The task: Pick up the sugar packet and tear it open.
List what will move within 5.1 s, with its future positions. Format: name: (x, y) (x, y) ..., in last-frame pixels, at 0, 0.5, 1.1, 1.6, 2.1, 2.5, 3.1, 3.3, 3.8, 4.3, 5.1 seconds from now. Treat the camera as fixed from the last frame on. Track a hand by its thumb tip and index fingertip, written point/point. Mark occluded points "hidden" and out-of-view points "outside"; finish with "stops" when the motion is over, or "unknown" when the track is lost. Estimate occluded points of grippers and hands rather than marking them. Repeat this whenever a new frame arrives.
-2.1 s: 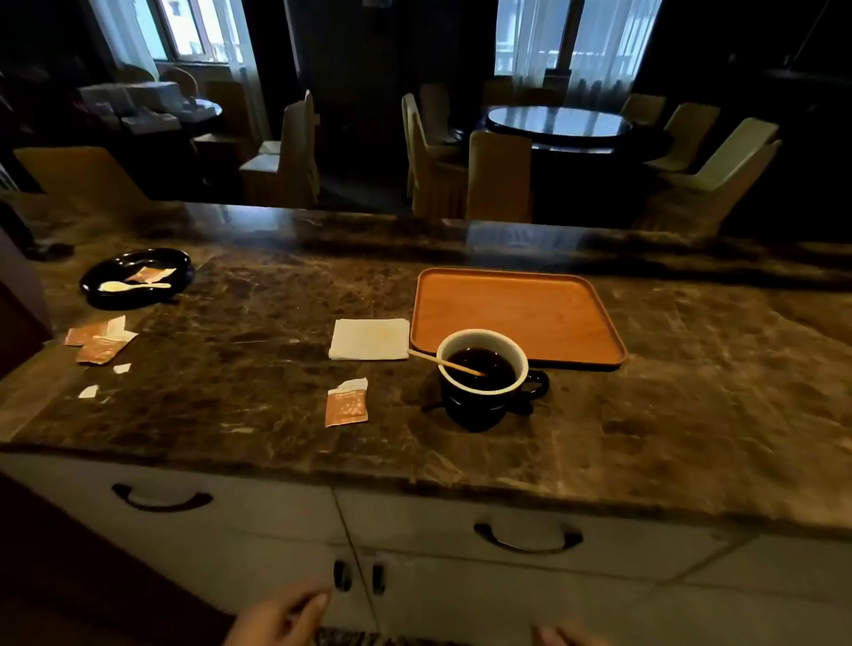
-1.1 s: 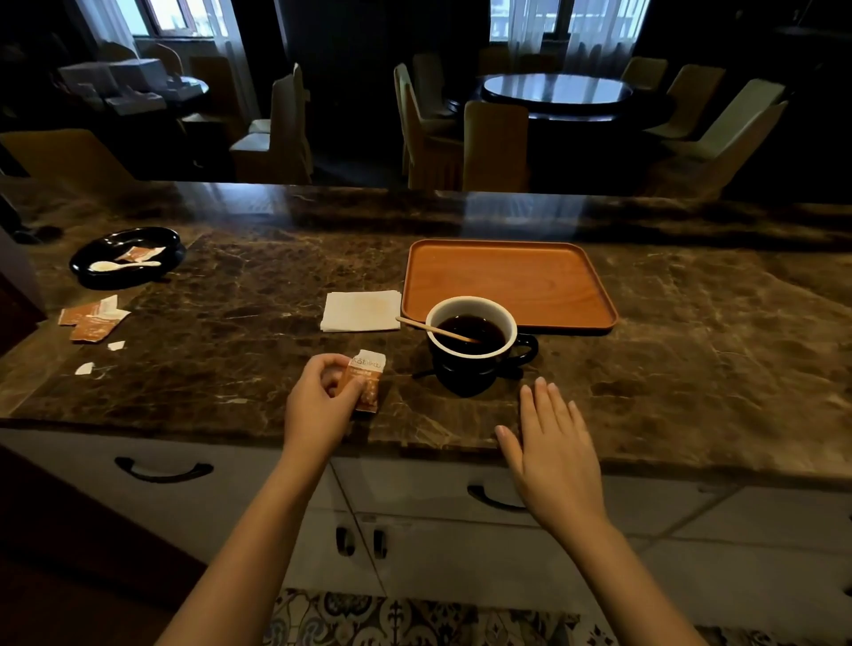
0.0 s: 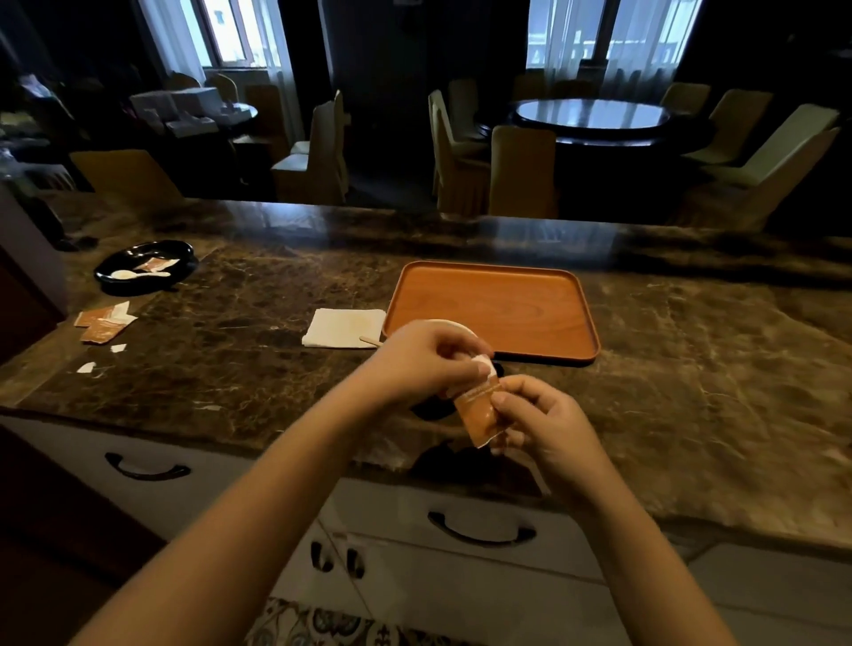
orange and white sugar packet: (481, 404) (481, 303) (455, 288) (459, 294) (456, 296) (452, 296) (453, 299) (452, 300) stops
left hand: (490, 364)/(499, 350) (470, 293)/(472, 283) (446, 290)/(440, 294) (452, 294)/(443, 305) (445, 302)/(440, 312) (440, 306)/(438, 314) stops
right hand: (491, 392)/(478, 393) (478, 303)/(471, 303) (455, 291)/(453, 293) (461, 296)/(460, 306) (459, 298)/(458, 304) (459, 296)/(463, 308) (460, 299)/(465, 312) (458, 299)/(464, 313) (455, 299)/(460, 311) stops

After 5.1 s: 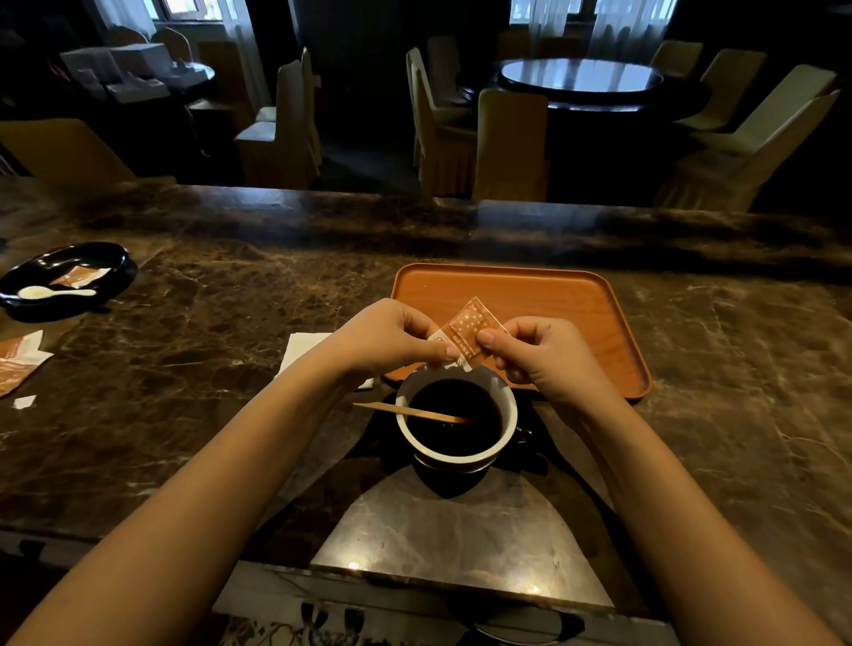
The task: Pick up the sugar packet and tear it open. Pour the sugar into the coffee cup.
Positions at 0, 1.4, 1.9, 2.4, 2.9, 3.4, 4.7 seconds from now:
orange and white sugar packet: (467, 332) (468, 324) (466, 325) (476, 324) (477, 321) (471, 317) (297, 451)
wooden stirrer: (411, 412) (411, 412) (411, 412) (411, 412) (411, 412) (411, 412) (372, 392)
left hand: (459, 350)/(456, 359) (459, 347)/(455, 355) (458, 350)/(453, 358) (448, 343)/(468, 303) (455, 300)/(463, 291) (457, 291)/(463, 282) (298, 423)/(299, 427)
right hand: (473, 334)/(481, 352) (466, 342)/(476, 361) (463, 344)/(474, 362) (474, 334)/(481, 352) (495, 308)/(485, 292) (484, 293)/(480, 293) (364, 402)/(367, 398)

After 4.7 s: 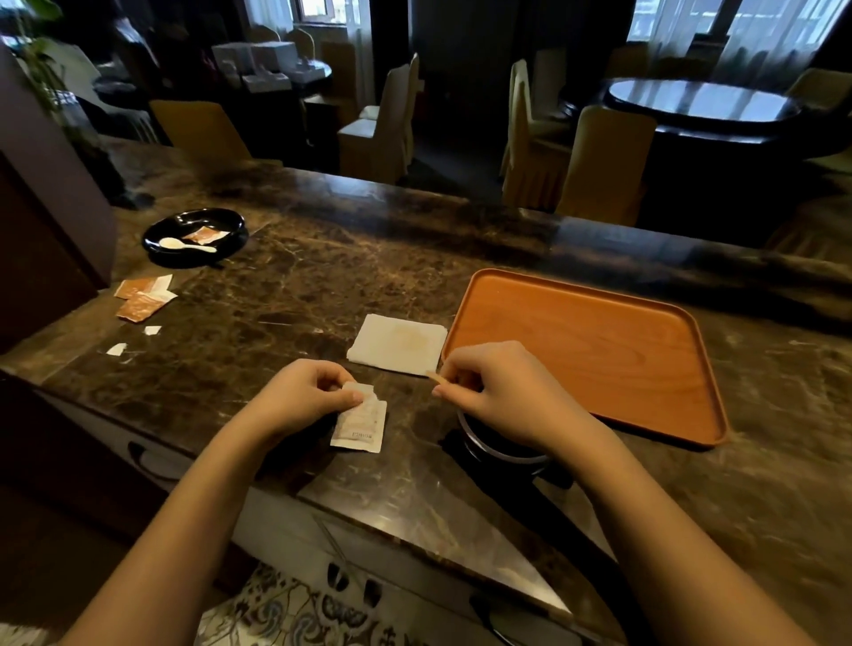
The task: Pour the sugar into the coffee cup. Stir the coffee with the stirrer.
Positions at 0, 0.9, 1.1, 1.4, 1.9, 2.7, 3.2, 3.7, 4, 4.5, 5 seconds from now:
orange and white sugar packet: (359, 418) (365, 401) stops
wooden stirrer: (438, 378) (556, 369) (562, 378) (553, 403) (563, 394) (560, 394) (580, 412) (533, 417) (576, 419) (558, 401) (564, 408)
left hand: (364, 393)/(364, 397) (457, 457)/(446, 401) (461, 463)/(446, 399) (460, 471)/(441, 403) (459, 480)/(441, 409) stops
right hand: (430, 385)/(432, 383) (552, 343)/(549, 358) (569, 350)/(558, 367) (561, 367)/(550, 388) (573, 368)/(559, 382) (578, 367)/(563, 379) (587, 375)/(575, 400) (547, 395)/(533, 407) (581, 384)/(571, 411) (567, 381)/(554, 391) (568, 378)/(558, 396)

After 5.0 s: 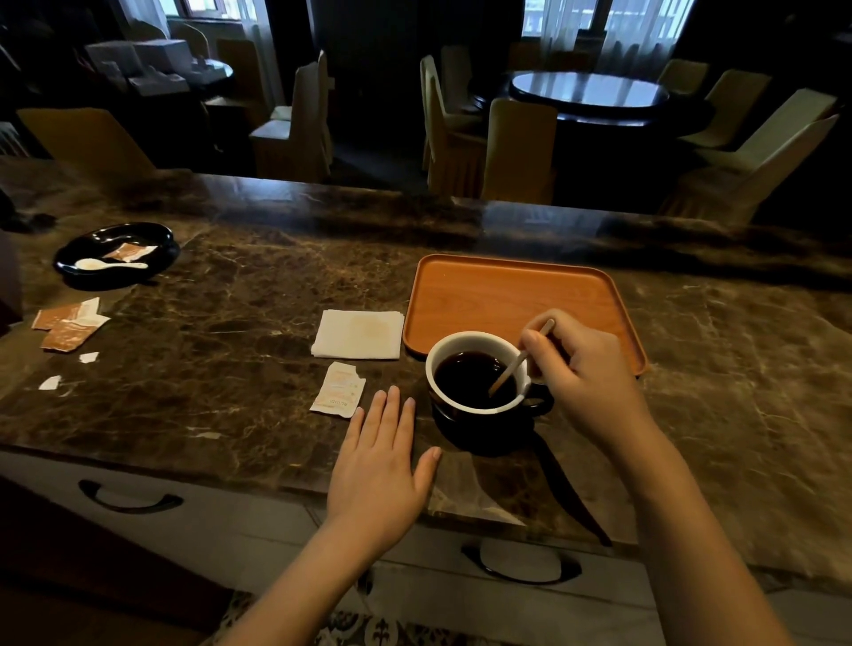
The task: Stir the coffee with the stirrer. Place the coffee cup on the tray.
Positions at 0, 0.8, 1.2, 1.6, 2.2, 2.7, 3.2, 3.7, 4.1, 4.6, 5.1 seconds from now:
wooden stirrer: (520, 358) (523, 333) (432, 344) (370, 373) (374, 384) (377, 391) stops
black coffee cup with white interior: (478, 386) (478, 386) (478, 386) (478, 386) (478, 386) (478, 386) (477, 384) (490, 347) (511, 293) stops
left hand: (437, 442)/(412, 385) (434, 444)/(410, 385) (336, 407)/(307, 356) (295, 409)/(269, 370) (295, 410)/(269, 371) (292, 408)/(267, 370) (326, 406)/(290, 370) stops
right hand: (521, 332)/(515, 348) (547, 322)/(529, 324) (441, 354)/(428, 334) (362, 417)/(356, 385) (356, 427)/(361, 394) (487, 391)/(486, 372) (528, 377)/(529, 414) (548, 342)/(539, 374) (559, 291)/(552, 320) (551, 291)/(546, 317) (552, 280)/(538, 302)

